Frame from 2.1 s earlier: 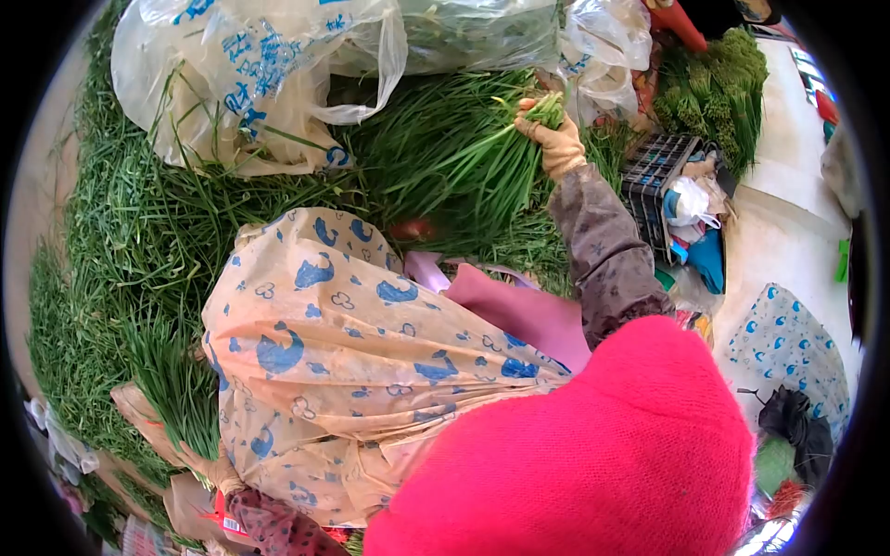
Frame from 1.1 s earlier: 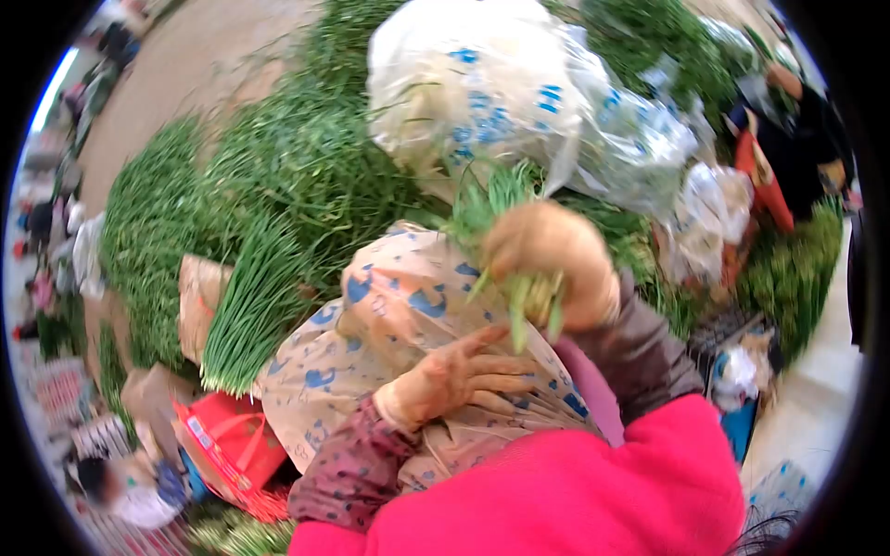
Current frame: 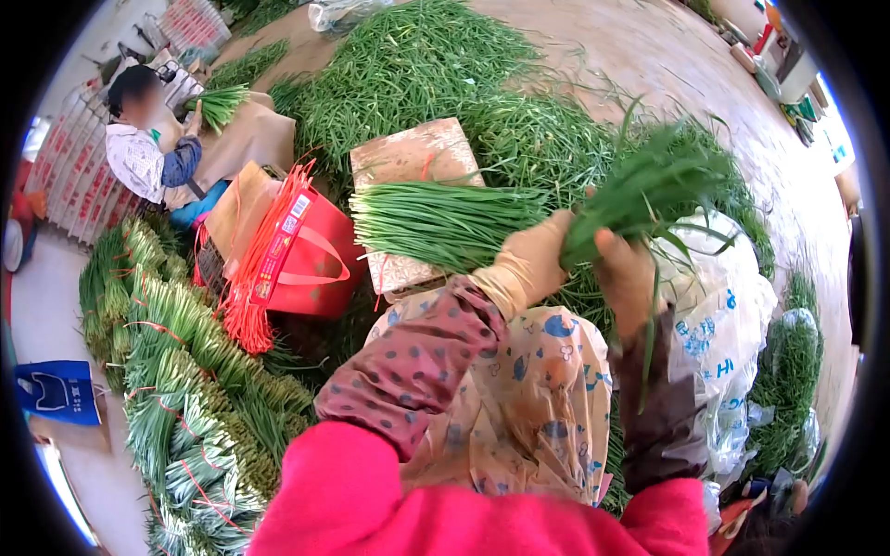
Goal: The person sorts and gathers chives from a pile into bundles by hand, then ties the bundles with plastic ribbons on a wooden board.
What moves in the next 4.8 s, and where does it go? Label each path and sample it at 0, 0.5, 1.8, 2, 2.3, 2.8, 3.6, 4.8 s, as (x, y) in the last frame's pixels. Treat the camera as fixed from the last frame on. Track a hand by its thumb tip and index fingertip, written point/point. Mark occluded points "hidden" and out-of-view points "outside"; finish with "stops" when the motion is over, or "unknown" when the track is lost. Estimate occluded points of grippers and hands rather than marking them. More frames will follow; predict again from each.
handful of green chives: (633, 202) (449, 66) (557, 310) (532, 298) (564, 330) (561, 409) (545, 403) (535, 395)
left hand: (569, 267)/(567, 218) (414, 81)/(436, 82) (480, 221)/(549, 222) (535, 289)/(562, 292) (554, 389)/(568, 366) (524, 459)/(530, 444) (497, 443)/(513, 396) (498, 420)/(501, 413)
right hand: (606, 230)/(595, 196) (410, 93)/(424, 82) (526, 261)/(526, 239) (541, 392)/(517, 369) (583, 385)/(554, 340) (654, 324)/(634, 319) (600, 352)/(610, 327) (639, 375)/(655, 348)

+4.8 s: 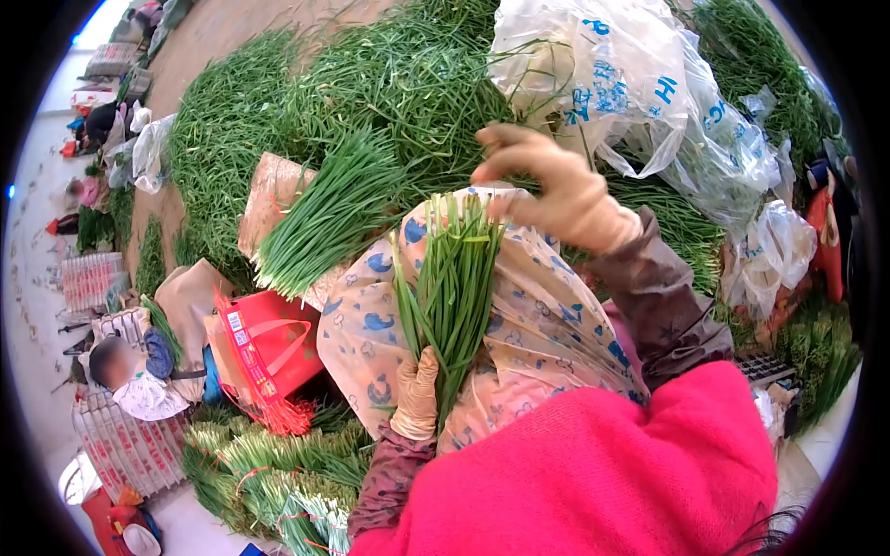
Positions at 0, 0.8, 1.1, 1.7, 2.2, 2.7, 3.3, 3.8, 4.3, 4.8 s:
handful of green chives: (453, 299) (439, 302) (426, 305) (443, 298) (434, 295) (433, 294) (439, 295) (433, 294) (447, 292) (445, 295)
left hand: (429, 350)/(441, 337) (440, 352)/(443, 340) (433, 347)/(432, 334) (455, 347)/(452, 330) (451, 345)/(432, 326) (457, 345)/(427, 325) (456, 348)/(423, 332) (447, 347)/(430, 329) (436, 338)/(434, 332) (432, 338)/(438, 333)
right hand: (499, 206)/(490, 165) (464, 206)/(459, 170) (450, 296)/(446, 267) (499, 317)/(497, 308) (494, 250)/(485, 216) (465, 218)/(461, 207) (464, 222)/(471, 215) (504, 201)/(498, 164) (485, 232)/(459, 197) (571, 83)/(564, 79)

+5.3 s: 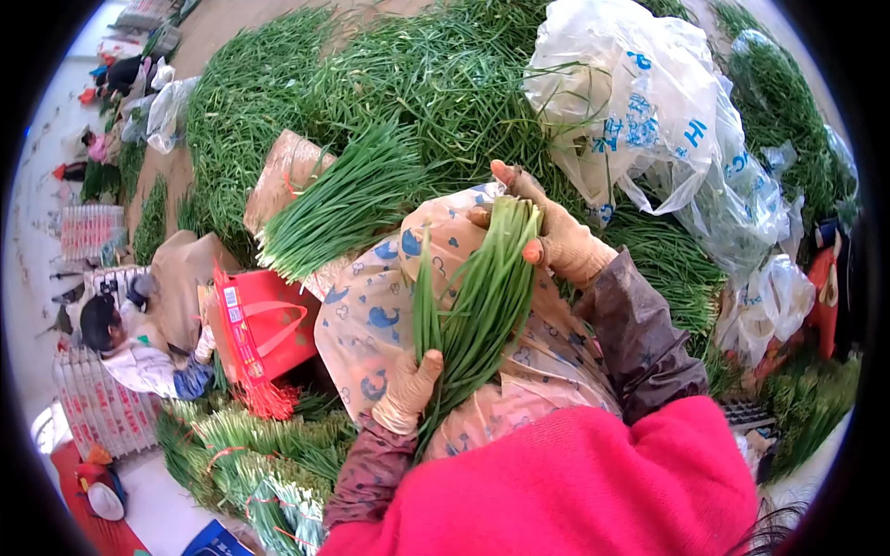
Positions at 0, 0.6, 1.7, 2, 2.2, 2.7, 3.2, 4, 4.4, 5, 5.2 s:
handful of green chives: (477, 309) (468, 330) (371, 43) outside (358, 73) (331, 182) (269, 234) (235, 281) (242, 237) (282, 209) (266, 220)
left hand: (437, 353)/(449, 341) (460, 327)/(463, 319) (431, 232)/(412, 170) (379, 278)/(363, 241) (263, 252)/(222, 120) (304, 95)/(326, 69) (170, 218)/(171, 205) (162, 278)/(157, 267) (210, 223)/(204, 218) (269, 193)/(274, 187) (272, 219)/(279, 206)
right hand: (531, 260)/(498, 169) (477, 267)/(452, 218) unknown

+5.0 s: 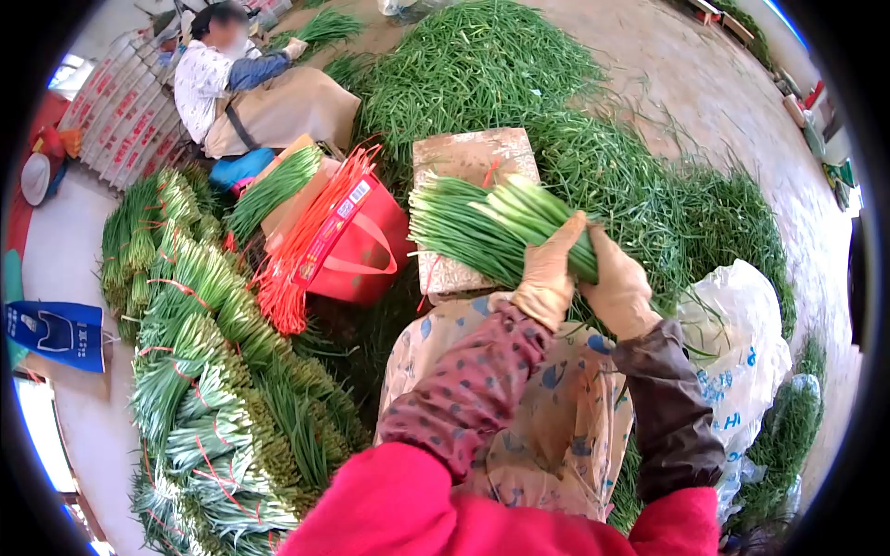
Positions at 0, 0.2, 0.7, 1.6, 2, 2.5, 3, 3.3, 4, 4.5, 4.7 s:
handful of green chives: (553, 229) (502, 201) (472, 197) hidden hidden hidden hidden hidden hidden hidden hidden
large bundle of green chives: (480, 236) (480, 236) (480, 236) (499, 222) (499, 223) (475, 222) (477, 218) (475, 219) (476, 223) (483, 216) (484, 216)
red plastic ribbon: (491, 172) (491, 172) (491, 172) (491, 172) (491, 172) (482, 172) (463, 183) (463, 188) stops
left hand: (578, 218)/(575, 214) (527, 217)/(524, 207) (380, 196)/(381, 190) (456, 251)/(477, 194) (456, 250)/(476, 195) (455, 227)/(476, 197) (459, 248)/(470, 200) (426, 238)/(438, 225) (424, 291)/(431, 285) (464, 203)/(469, 211) (463, 202)/(466, 211)
right hand: (583, 282)/(595, 223) (538, 235)/(535, 193) (485, 217)/(477, 175) (563, 275)/(549, 246) (534, 174)/(535, 169) (485, 178)/(489, 178) (467, 188)/(469, 183) (471, 194)/(471, 188) stops

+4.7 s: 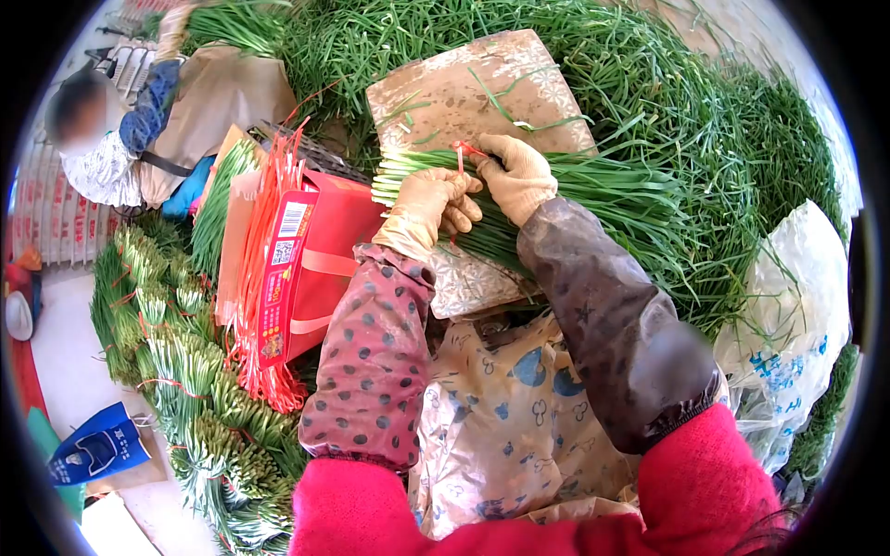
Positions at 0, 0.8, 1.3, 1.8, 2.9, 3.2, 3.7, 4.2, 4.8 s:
large bundle of green chives: (508, 206) (521, 215) (533, 200) (514, 205) (528, 164) (550, 195) (529, 200) (544, 159) (573, 159)
red plastic ribbon: (462, 157) (470, 158) (456, 165) (479, 213) (434, 216) (459, 221) (495, 227) (481, 190) (509, 220)
left hand: (465, 175)/(473, 187) (463, 173)/(454, 140) (464, 195)/(465, 180) (467, 204)/(471, 189) (428, 215)/(433, 206) (492, 183)/(489, 174) (503, 200)/(485, 173) (489, 198)/(469, 162) (502, 205)/(481, 162)
right hand: (480, 159)/(477, 147) (468, 165)/(469, 160) (451, 111)/(448, 104) (576, 224)/(528, 138) (614, 112)/(546, 45) (709, 239)/(690, 194) (523, 196)/(524, 193) (473, 231)/(475, 242) (496, 256)/(501, 249)

